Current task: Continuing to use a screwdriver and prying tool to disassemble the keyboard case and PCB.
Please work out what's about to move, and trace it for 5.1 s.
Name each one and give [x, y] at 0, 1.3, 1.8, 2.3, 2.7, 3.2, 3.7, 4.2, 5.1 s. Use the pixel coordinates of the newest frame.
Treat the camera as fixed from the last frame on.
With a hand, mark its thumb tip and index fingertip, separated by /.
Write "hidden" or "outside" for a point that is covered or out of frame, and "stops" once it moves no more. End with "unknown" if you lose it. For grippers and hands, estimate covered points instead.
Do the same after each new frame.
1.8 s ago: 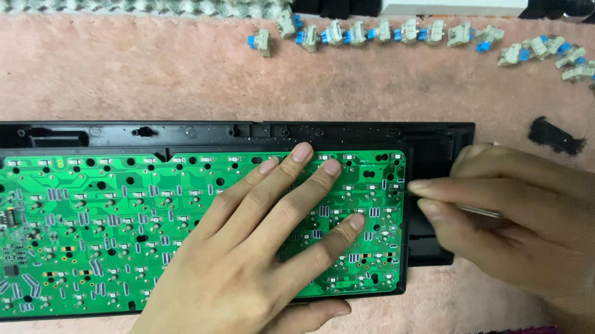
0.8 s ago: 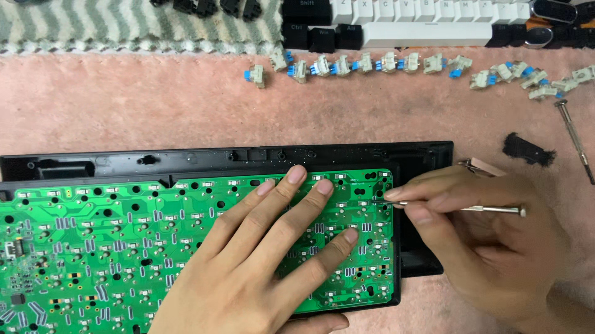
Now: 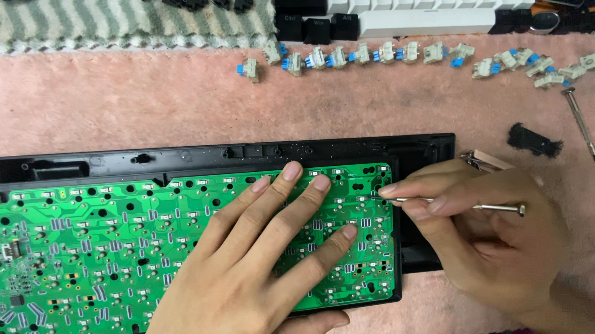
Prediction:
green keyboard PCB in black frame: [162, 256] [164, 254] [165, 254] [166, 254] [165, 254] [165, 253] [157, 257] [145, 255] [151, 255]
left hand: [353, 325]/[355, 234] [351, 325]/[356, 231] [352, 327]/[355, 232] [353, 325]/[357, 231] [351, 324]/[355, 233] [352, 326]/[353, 233] [346, 332]/[353, 232] [316, 265]/[348, 231] [350, 333]/[355, 232]
right hand: [407, 203]/[435, 205] [407, 205]/[437, 203] [411, 205]/[437, 203] [411, 208]/[436, 203] [412, 205]/[436, 203] [410, 205]/[437, 211] [407, 209]/[434, 208] [401, 203]/[424, 215] [401, 202]/[427, 207]

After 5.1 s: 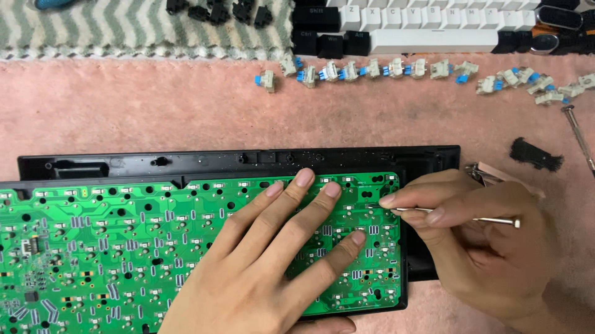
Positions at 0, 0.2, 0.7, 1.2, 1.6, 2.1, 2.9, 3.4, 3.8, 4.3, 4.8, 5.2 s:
green keyboard PCB in black frame: [175, 254] [175, 253] [176, 253] [178, 253] [181, 253] [171, 267] [165, 275] [154, 283] [151, 284] [152, 293] [154, 303] [159, 333]
silver precision screwdriver: [451, 214] [450, 215] [447, 214] [447, 215] [469, 223] [460, 235] [452, 247] [445, 271] [454, 268] [448, 276] [488, 169] hidden
left hand: outside/[365, 238] [359, 333]/[363, 239] [362, 333]/[363, 238] [361, 331]/[362, 237] outside/[365, 235] outside/[355, 240] outside/[302, 227] outside/[290, 256] outside/[294, 256] outside/[288, 265] outside/[299, 275] [293, 304]/[325, 292]
right hand: [408, 212]/[433, 216] [407, 211]/[438, 218] [407, 213]/[434, 218] [408, 216]/[429, 219] [425, 222]/[439, 221] [415, 223]/[433, 239] [410, 233]/[429, 248] [403, 248]/[415, 260] [408, 245]/[426, 261] [410, 262]/[403, 262] [481, 170]/[444, 160] [379, 229]/[358, 200]

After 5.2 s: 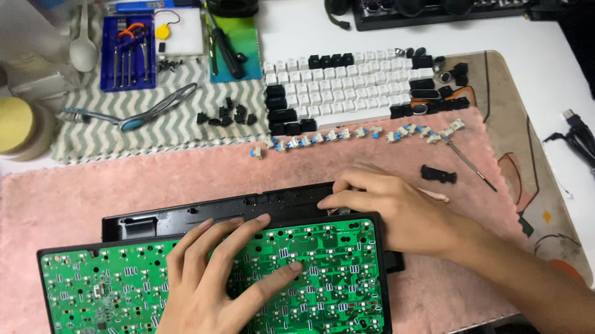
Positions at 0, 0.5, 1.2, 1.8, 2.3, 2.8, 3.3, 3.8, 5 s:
green keyboard PCB in black frame: [214, 291] [215, 294] [219, 281] [213, 280] [212, 282] [211, 281] [212, 279] [211, 280] [215, 272]
grey and blue key switch: hidden hidden [485, 108] [473, 113] [461, 116] hidden hidden hidden hidden
left hand: [287, 275]/[301, 260] [285, 276]/[301, 260] [291, 257]/[276, 231] [278, 273]/[302, 257] [276, 275]/[301, 257] [274, 276]/[301, 257] [283, 301]/[299, 255] [278, 291]/[299, 255] [290, 252]/[272, 227]
right hand: [337, 228]/[322, 211] [356, 222]/[341, 224] [484, 123]/[484, 94] [479, 127]/[477, 96] [469, 132]/[457, 102] [450, 143]/[439, 117] [437, 151]/[428, 117] [442, 138]/[429, 108] [418, 140]/[405, 113]

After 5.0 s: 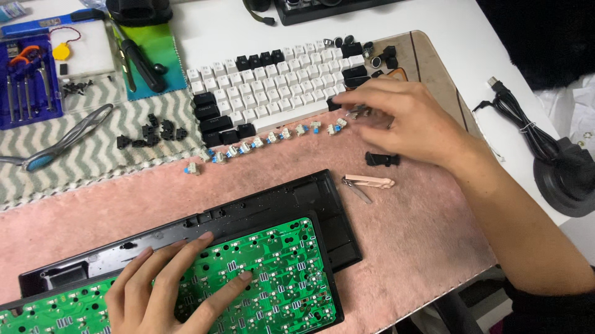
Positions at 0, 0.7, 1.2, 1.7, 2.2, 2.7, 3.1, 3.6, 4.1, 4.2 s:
green keyboard PCB in black frame: [153, 311] [151, 320] [145, 324] [146, 332] [167, 323] [193, 297] [195, 290] [188, 289] [181, 292] [182, 289]
silver precision screwdriver: hidden hidden hidden hidden hidden [424, 176] [447, 207] [417, 232] [409, 225] [404, 227]
left hand: [240, 269]/[216, 247] [239, 278]/[248, 268] [227, 300]/[249, 275] [241, 299]/[247, 279] outside/[269, 271] [312, 317]/[280, 244] [307, 313]/[278, 242] [305, 312]/[270, 242] [294, 317]/[264, 255] [289, 318]/[265, 251]
right hand: [353, 129]/[336, 105] [340, 135]/[319, 117] [323, 136]/[304, 114] [331, 132]/[319, 113] [355, 127]/[335, 123] [414, 172]/[386, 174] [450, 202]/[430, 221] [389, 225]/[398, 214] [381, 225]/[377, 213] [374, 226]/[369, 215]

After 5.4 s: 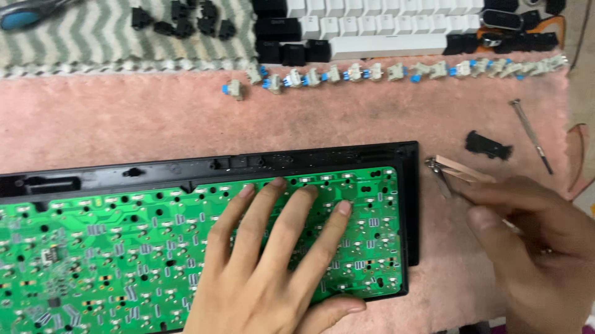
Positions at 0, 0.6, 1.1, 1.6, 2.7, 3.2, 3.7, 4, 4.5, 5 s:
green keyboard PCB in black frame: [189, 259] [190, 261] [177, 276] [171, 266] [175, 263] [170, 255] [158, 260] stops
silver precision screwdriver: [497, 219] [479, 226] [462, 230] stops
pink nail clipper: [461, 170] [461, 170] [472, 176] [531, 167] [401, 204] [387, 197] [379, 195] [387, 190] [384, 193] [390, 186]
left hand: [367, 313]/[346, 211] [380, 313]/[362, 222] outside/[300, 243] outside/[273, 247] outside/[270, 238] outside/[272, 233] outside/[271, 230] outside/[268, 226] outside/[271, 239] outside/[273, 246]
right hand: [474, 212]/[477, 192] [448, 233]/[457, 229] [461, 187]/[472, 161] [529, 196]/[546, 163] [423, 237]/[389, 200] [395, 244]/[376, 190] [396, 238]/[360, 189] [394, 229]/[359, 189] [374, 219]/[357, 193] [376, 212]/[362, 188]

